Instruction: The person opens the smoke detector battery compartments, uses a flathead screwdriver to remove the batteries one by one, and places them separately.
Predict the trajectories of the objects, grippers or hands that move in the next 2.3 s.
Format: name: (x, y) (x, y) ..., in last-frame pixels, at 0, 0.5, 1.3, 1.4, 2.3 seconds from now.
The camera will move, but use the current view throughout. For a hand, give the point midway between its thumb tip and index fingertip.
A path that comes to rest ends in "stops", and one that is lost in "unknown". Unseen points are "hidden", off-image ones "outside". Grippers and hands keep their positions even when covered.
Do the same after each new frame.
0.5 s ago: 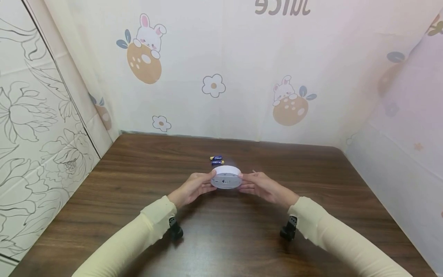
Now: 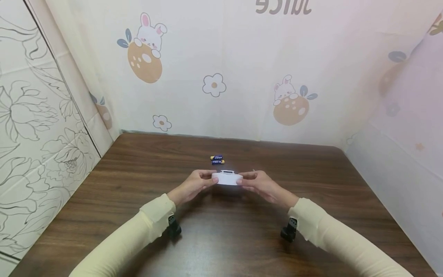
left hand: (224, 177) (227, 177) (231, 181) stops

